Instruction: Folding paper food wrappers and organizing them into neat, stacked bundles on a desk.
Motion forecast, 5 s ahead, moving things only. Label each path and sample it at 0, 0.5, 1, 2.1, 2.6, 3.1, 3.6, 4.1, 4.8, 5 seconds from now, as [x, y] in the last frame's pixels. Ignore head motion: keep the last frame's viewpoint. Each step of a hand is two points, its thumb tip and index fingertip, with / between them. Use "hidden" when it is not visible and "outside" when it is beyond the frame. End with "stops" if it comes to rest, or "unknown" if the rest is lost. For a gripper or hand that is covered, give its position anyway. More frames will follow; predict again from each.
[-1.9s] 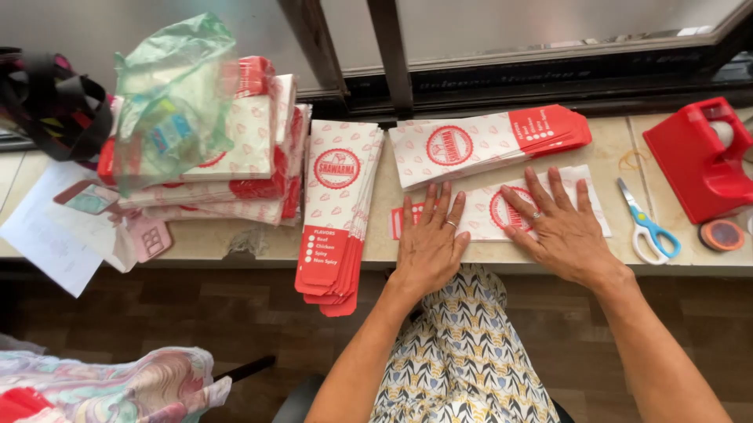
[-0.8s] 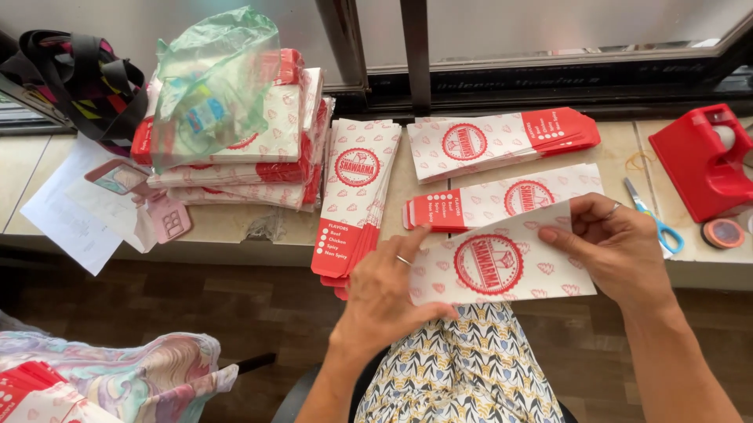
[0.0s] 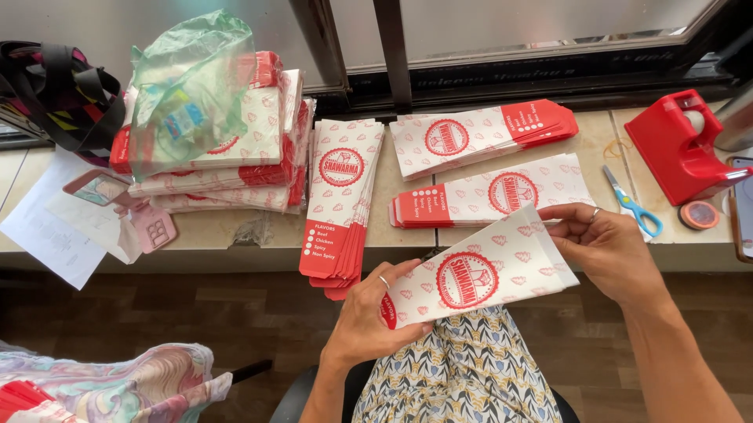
red and white nested wrapper bundle: [475, 274] [316, 270] [452, 273] [445, 279] [436, 281] [308, 277] [431, 282] [360, 286] [440, 276] [440, 277]
red and white paper wrapper: hidden hidden hidden hidden hidden [498, 193] [482, 187] [482, 187] hidden hidden
red and white paper wrapper: hidden hidden hidden hidden hidden hidden hidden [497, 220] [499, 198] [499, 198]
left hand: [428, 325]/[418, 262] [301, 324]/[271, 277] [418, 326]/[397, 262] [410, 332]/[390, 266] [400, 336]/[380, 271] [289, 335]/[260, 290] [394, 336]/[376, 274] [341, 338]/[319, 284] [403, 331]/[384, 267] [404, 333]/[383, 267]
right hand: [544, 238]/[539, 219] [587, 171]/[584, 171] [517, 238]/[516, 221] [506, 248]/[503, 233] [504, 239]/[507, 234] [577, 172]/[579, 165] [496, 248]/[496, 232] [571, 182]/[575, 171] [504, 243]/[503, 233] [514, 234]/[510, 219]

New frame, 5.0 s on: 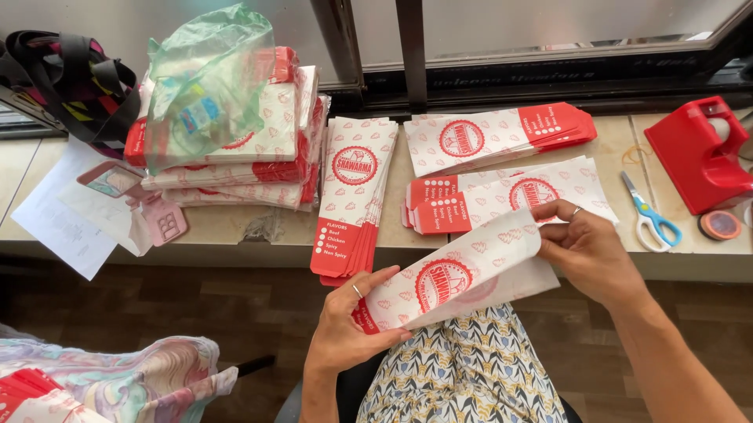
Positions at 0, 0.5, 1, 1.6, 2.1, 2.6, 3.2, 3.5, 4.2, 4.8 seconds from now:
red and white nested wrapper bundle: [452, 278] [310, 275] [431, 282] [331, 259] [522, 198] [518, 198] [508, 191] stops
red and white nested wrapper bundle: [349, 196] [349, 196] [349, 196] [349, 196] [349, 196] [349, 196] [349, 196] [349, 196] [436, 192] [483, 251]
left hand: [414, 334]/[395, 267] [283, 344]/[250, 293] [390, 339]/[374, 273] [304, 329]/[272, 268] [492, 240]/[480, 174] [478, 239]/[484, 169] [498, 229]/[494, 188] [480, 225]/[477, 184] [368, 238]/[380, 228] [437, 304]/[426, 236]
right hand: [528, 238]/[525, 222] [595, 168]/[599, 167] [504, 246]/[503, 240] [632, 166]/[628, 153] [616, 203]/[592, 194] [552, 243]/[536, 164] [526, 215]/[519, 177] [524, 215]/[527, 171] [527, 223]/[533, 160] [570, 208]/[545, 212]

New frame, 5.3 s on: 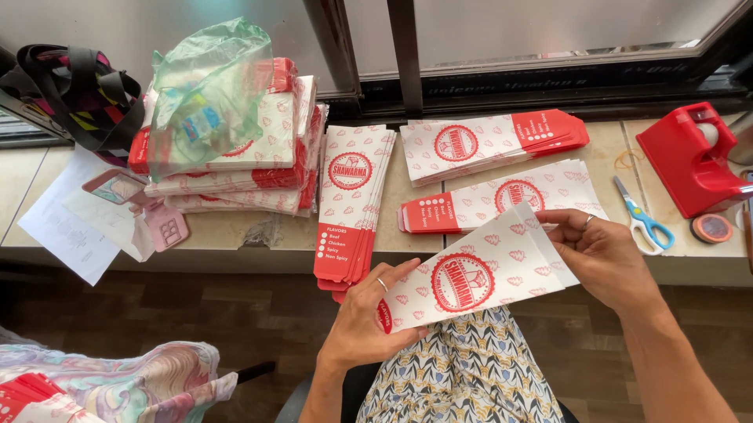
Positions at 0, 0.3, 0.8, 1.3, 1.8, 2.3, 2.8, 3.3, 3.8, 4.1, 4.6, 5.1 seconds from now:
red and white nested wrapper bundle: [473, 276] [371, 277] [423, 282] [450, 288] [373, 281] [426, 284] [450, 290] [430, 290] [351, 281] [439, 292] [354, 285] [420, 289]
red and white paper wrapper: hidden [528, 210] [491, 197] [491, 197] [491, 197] hidden hidden hidden hidden hidden hidden hidden
red and white paper wrapper: hidden hidden hidden hidden [513, 218] [499, 202] [499, 202] [499, 202] hidden hidden hidden hidden
red and white paper wrapper: hidden hidden hidden hidden hidden hidden hidden [514, 241] [483, 195] [483, 195] [483, 195] hidden
red and white paper wrapper: hidden hidden hidden hidden hidden hidden hidden hidden hidden hidden [511, 212] [504, 197]
left hand: [431, 331]/[417, 260] [349, 327]/[330, 270] [392, 334]/[379, 272] [411, 336]/[403, 273] [352, 333]/[334, 276] [398, 337]/[384, 276] [414, 342]/[400, 277] [397, 340]/[382, 279] [331, 337]/[309, 285] [405, 344]/[391, 278] [332, 335]/[314, 284] [387, 340]/[375, 281]
right hand: [541, 241]/[534, 224] [623, 193]/[651, 203] [546, 223]/[542, 210] [516, 259]/[516, 251] [605, 203]/[616, 206] [531, 227]/[526, 213] [520, 250]/[512, 249] [536, 238]/[532, 227] [609, 173]/[608, 162] [504, 261]/[501, 250] [579, 189]/[583, 184] [528, 234]/[525, 218]

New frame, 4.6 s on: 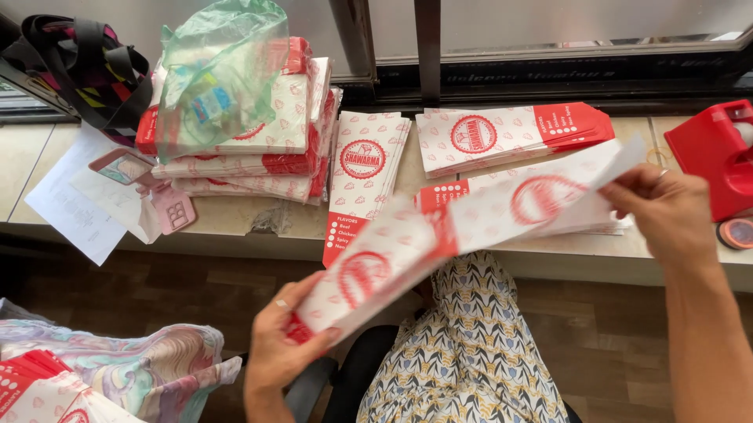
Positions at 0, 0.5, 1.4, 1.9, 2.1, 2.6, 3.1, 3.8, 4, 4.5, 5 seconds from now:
red and white nested wrapper bundle: [364, 278] [433, 286] [418, 281] [449, 289] [410, 293] [326, 273] [406, 284] [477, 236] [536, 207] [536, 193] [527, 187]
red and white paper wrapper: [527, 208] [521, 193] hidden hidden hidden hidden hidden hidden hidden hidden hidden
red and white paper wrapper: hidden hidden hidden [544, 247] [497, 243] [528, 177] [519, 175] hidden hidden hidden hidden
red and white paper wrapper: hidden hidden hidden hidden hidden hidden [521, 242] [528, 163] [528, 163] [528, 163] hidden
left hand: [340, 328]/[322, 275] [395, 336]/[385, 275] [382, 334]/[369, 275] [410, 337]/[395, 273] [379, 335]/[369, 281] [290, 354]/[264, 298] [372, 332]/[362, 272] [428, 287]/[425, 214] [479, 255]/[482, 178] [491, 240]/[503, 150] [502, 234]/[503, 161]
right hand: [601, 187]/[606, 182] [545, 232]/[542, 216] [580, 210]/[577, 201] [552, 240]/[544, 236] [579, 216]/[577, 201] [635, 172]/[629, 164] [595, 208]/[592, 187] [553, 238]/[556, 206] [599, 191]/[604, 175] [578, 231]/[578, 141] [560, 233]/[554, 146]

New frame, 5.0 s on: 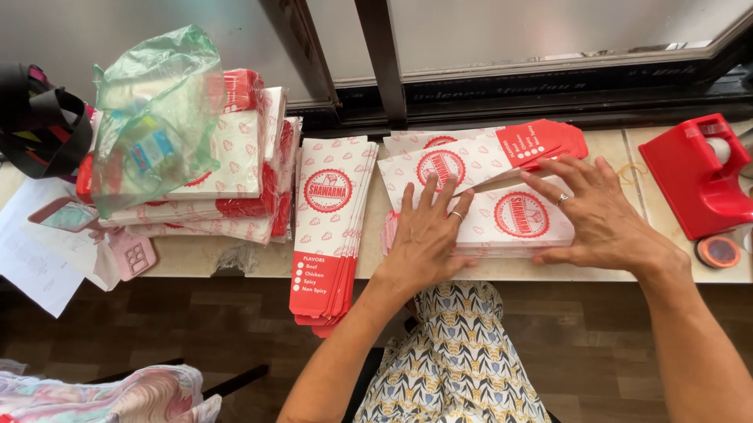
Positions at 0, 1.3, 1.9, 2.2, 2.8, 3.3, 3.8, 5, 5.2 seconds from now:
red and white nested wrapper bundle: [325, 223] [324, 230] [473, 304] [469, 312] [458, 328] [381, 328] [381, 326] [421, 327] [431, 329]
red and white paper wrapper: hidden hidden hidden hidden hidden [508, 261] [493, 229] hidden hidden
left hand: [475, 265]/[470, 191] [345, 254]/[323, 238] [442, 361]/[400, 278] [426, 374]/[404, 293] [416, 384]/[401, 310] [355, 382]/[334, 322] [352, 389]/[332, 330] [382, 382]/[366, 316] [389, 387]/[374, 315]
right hand: [532, 263]/[520, 175] [535, 242]/[567, 210] [532, 275]/[548, 249] [569, 264]/[547, 265] [529, 287]/[527, 275] [582, 229]/[582, 210] [549, 245]/[546, 237] [495, 293]/[497, 276] [514, 283]/[509, 261]

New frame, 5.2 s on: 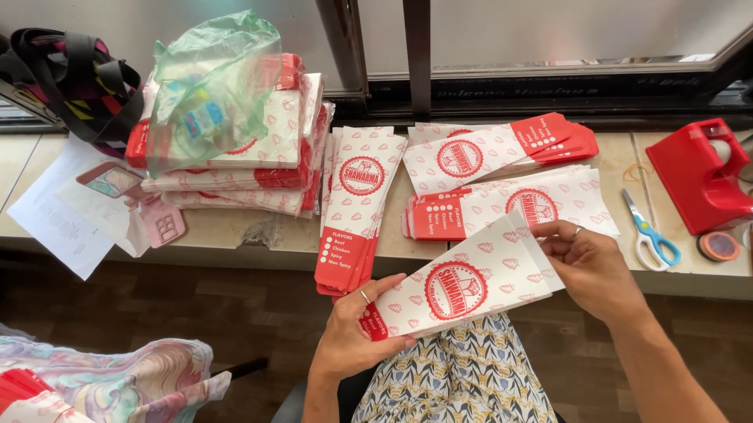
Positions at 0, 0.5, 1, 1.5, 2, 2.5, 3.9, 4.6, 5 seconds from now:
red and white nested wrapper bundle: [456, 287] [324, 276] [450, 285] [359, 284] [429, 292] [426, 291] [312, 284] [451, 294] [296, 274]
red and white paper wrapper: hidden hidden hidden hidden hidden hidden [529, 205] [509, 222] [509, 222]
left hand: [414, 341]/[401, 277] [307, 334]/[281, 288] [409, 337]/[395, 278] [337, 339]/[315, 288] [394, 347]/[380, 291] [393, 344]/[376, 284] [294, 350]/[265, 302] [409, 348]/[395, 286] [284, 344]/[249, 293]
right hand: [531, 255]/[526, 236] [604, 201]/[598, 191] [519, 259]/[519, 251] [589, 204]/[597, 197] [517, 260]/[518, 236] [563, 238]/[554, 220] [624, 202]/[622, 210] [528, 261]/[522, 250] [619, 176]/[614, 176]

